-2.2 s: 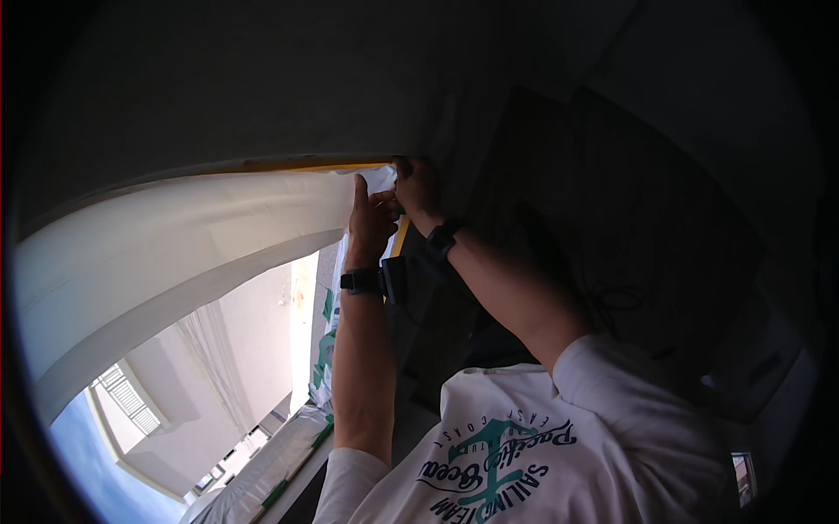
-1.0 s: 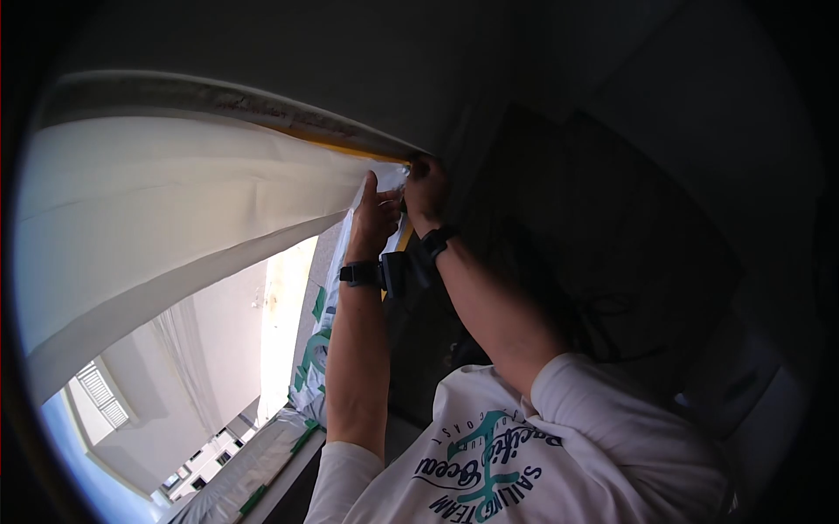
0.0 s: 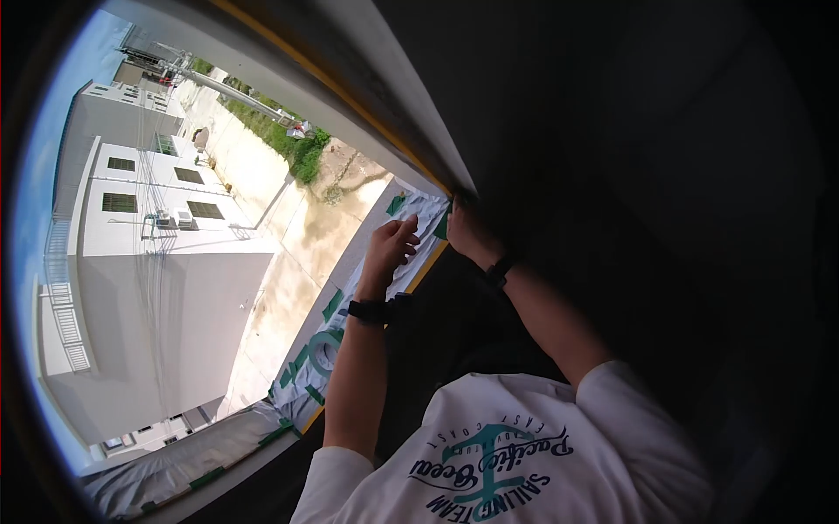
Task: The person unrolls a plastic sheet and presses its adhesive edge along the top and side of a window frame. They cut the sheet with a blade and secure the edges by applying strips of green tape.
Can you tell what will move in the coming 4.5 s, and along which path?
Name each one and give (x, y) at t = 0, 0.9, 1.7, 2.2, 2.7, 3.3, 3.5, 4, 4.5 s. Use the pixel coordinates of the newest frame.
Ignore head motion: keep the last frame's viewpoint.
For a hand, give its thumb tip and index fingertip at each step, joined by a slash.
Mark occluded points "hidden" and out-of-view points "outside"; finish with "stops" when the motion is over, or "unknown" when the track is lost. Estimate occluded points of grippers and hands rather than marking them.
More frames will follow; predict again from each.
roll of green tape: (325, 351) (325, 351) (272, 368) (274, 331) (354, 352) hidden hidden hidden (405, 414)
left hand: (413, 214)/(416, 232) (343, 377)/(324, 373) (288, 378)/(281, 372) (297, 353)/(284, 334) (362, 368)/(368, 320) (486, 357)/(487, 344) (503, 358)/(512, 347) (485, 375)/(485, 367) (376, 377)/(391, 384)
right hand: (451, 211)/(457, 194) (378, 305)/(394, 298) (284, 366)/(272, 350) (291, 331)/(290, 325) (375, 329)/(382, 325) (608, 310)/(609, 304) (566, 371)/(578, 340) (511, 377)/(507, 363) (437, 407)/(432, 405)

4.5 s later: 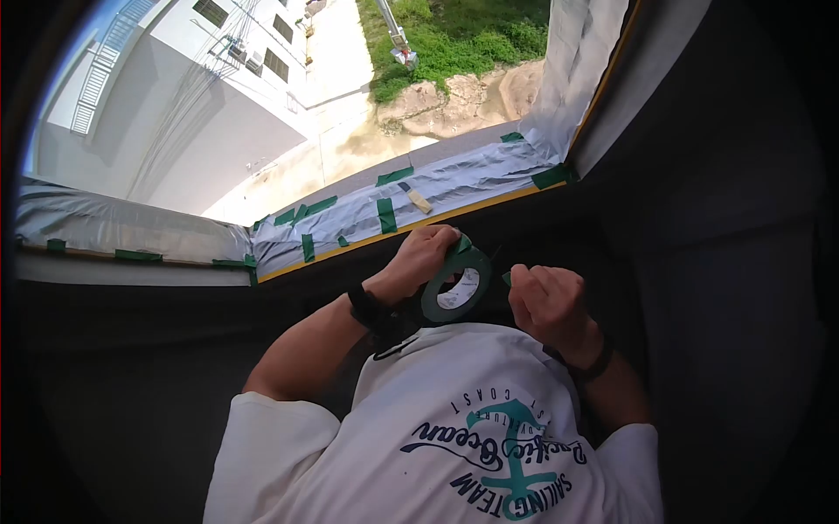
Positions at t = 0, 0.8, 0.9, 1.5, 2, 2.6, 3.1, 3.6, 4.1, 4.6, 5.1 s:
roll of green tape: (455, 284) (334, 229) (333, 228) (288, 273) (288, 273) hidden hidden hidden hidden hidden hidden
strip of green tape: (509, 279) (723, 284) (746, 308) (761, 433) (760, 424) hidden hidden hidden hidden hidden hidden
left hand: (450, 232)/(452, 251) (364, 235)/(338, 204) (372, 228)/(345, 192) unknown
right hand: (526, 276)/(527, 269) (742, 279)/(732, 247) (764, 307)/(758, 273) unknown

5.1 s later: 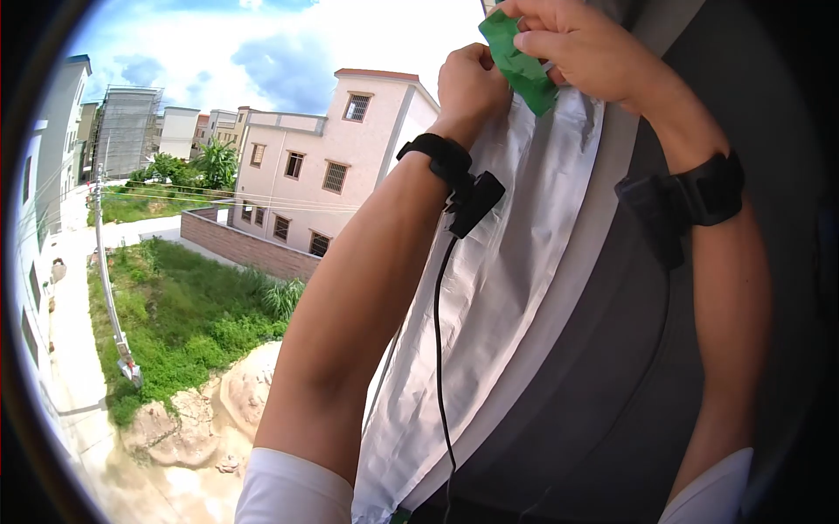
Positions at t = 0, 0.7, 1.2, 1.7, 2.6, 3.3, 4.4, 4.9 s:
strip of green tape: (519, 63) (503, 50) (506, 52) (512, 45) (519, 53) (503, 51) (515, 60) (516, 56)
left hand: (514, 64)/(498, 70) (506, 65)/(489, 61) (498, 68)/(487, 65) (504, 56)/(497, 47) (509, 87)/(514, 67) (504, 95)/(511, 78) (502, 88)/(512, 61) (505, 60)/(493, 48)
right hand: (520, 39)/(491, 35) (490, 36)/(497, 31) (488, 38)/(496, 34) (490, 31)/(497, 28) (488, 44)/(497, 39) (495, 33)/(501, 31) (533, 160)/(537, 143) (677, 424)/(671, 406)

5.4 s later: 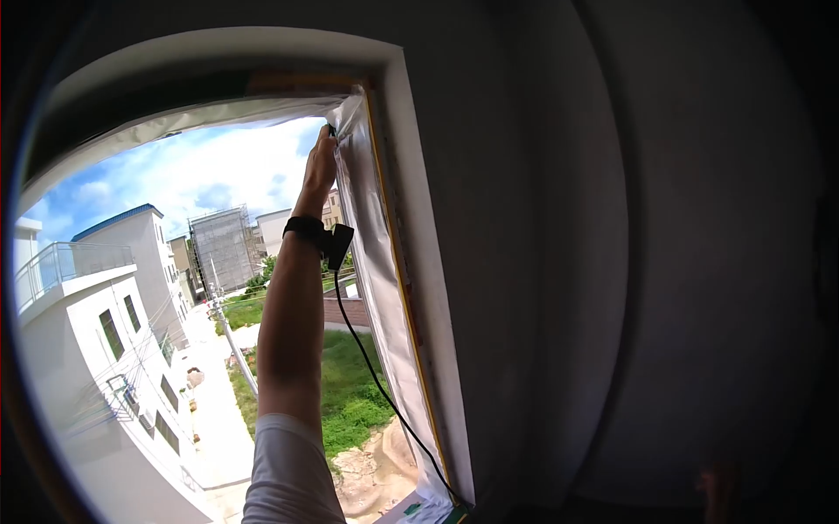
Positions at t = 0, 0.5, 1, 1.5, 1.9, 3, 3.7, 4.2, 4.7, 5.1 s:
left hand: (327, 135)/(325, 123) (324, 138)/(316, 129) (331, 121)/(348, 83) (302, 375)/(303, 368) outside outside outside outside outside outside
right hand: (713, 478)/(704, 473) (699, 494)/(687, 494) (678, 488)/(666, 490) (638, 475)/(626, 484) (557, 479)/(552, 486) outside outside outside (462, 515)/(465, 515) outside/(509, 519)

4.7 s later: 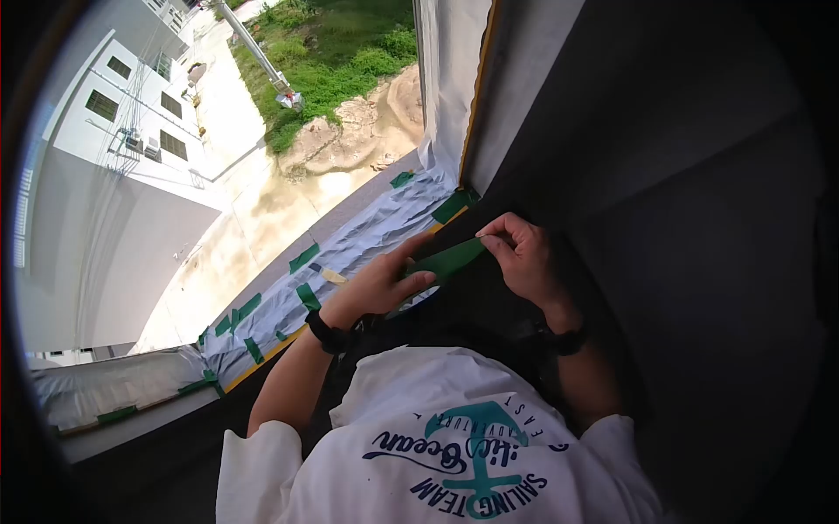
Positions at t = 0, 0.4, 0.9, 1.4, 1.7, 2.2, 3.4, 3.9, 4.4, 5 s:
roll of green tape: (410, 284) (451, 262) (438, 276) (386, 309) (396, 319) (413, 335) (259, 337) stops
strip of green tape: hidden hidden hidden hidden hidden hidden (460, 305) (429, 268) (440, 243) (492, 268)
left hand: (431, 282)/(429, 242) (470, 278)/(470, 272) (477, 305)/(475, 302) (454, 316)/(449, 304) (440, 326)/(439, 319) (417, 323)/(419, 321) (281, 333)/(252, 321) (298, 334)/(278, 316) (437, 282)/(450, 267) (455, 291)/(471, 279)
right hand: (481, 238)/(485, 239) (529, 276)/(532, 262) (492, 311)/(499, 279) (466, 314)/(473, 312) (451, 322)/(460, 319) (431, 324)/(441, 327) (457, 286)/(450, 281) (446, 262)/(422, 242) (461, 260)/(447, 212) (585, 256)/(597, 222)

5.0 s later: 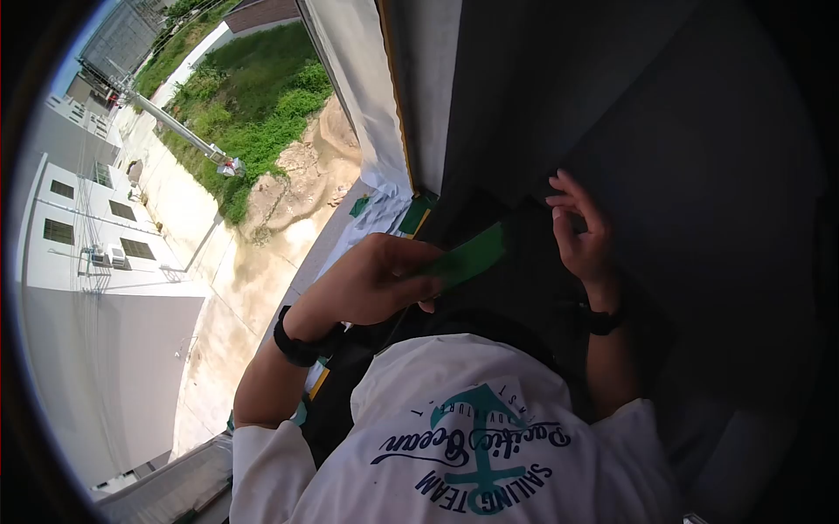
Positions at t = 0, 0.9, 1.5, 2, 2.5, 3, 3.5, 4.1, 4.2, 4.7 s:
translucent white plastic sheet with yellow adhesive edge: (361, 72) (361, 72) (357, 93) (348, 92) (351, 91) (404, 44) outside outside outside outside
strip of green tape: (468, 258) (487, 293) (525, 300) (517, 302) (509, 294) (425, 252) (300, 169) (311, 138) (322, 143) (344, 148)
left hand: (442, 292)/(453, 276) (469, 304)/(477, 272) (411, 177)/(400, 169) (403, 177)/(399, 176) (377, 175)/(375, 177) (353, 141)/(355, 145) (351, 132)/(353, 133) (355, 139)/(360, 139) (357, 141)/(360, 143) (358, 147)/(357, 151)
right hand: (553, 214)/(552, 177) (511, 294)/(507, 289) (537, 302)/(536, 292) (527, 304)/(527, 295) (520, 296)/(520, 288) (442, 249)/(442, 243) (308, 156)/(312, 150) (304, 138)/(311, 128) (317, 140)/(323, 131) (340, 149)/(343, 140)

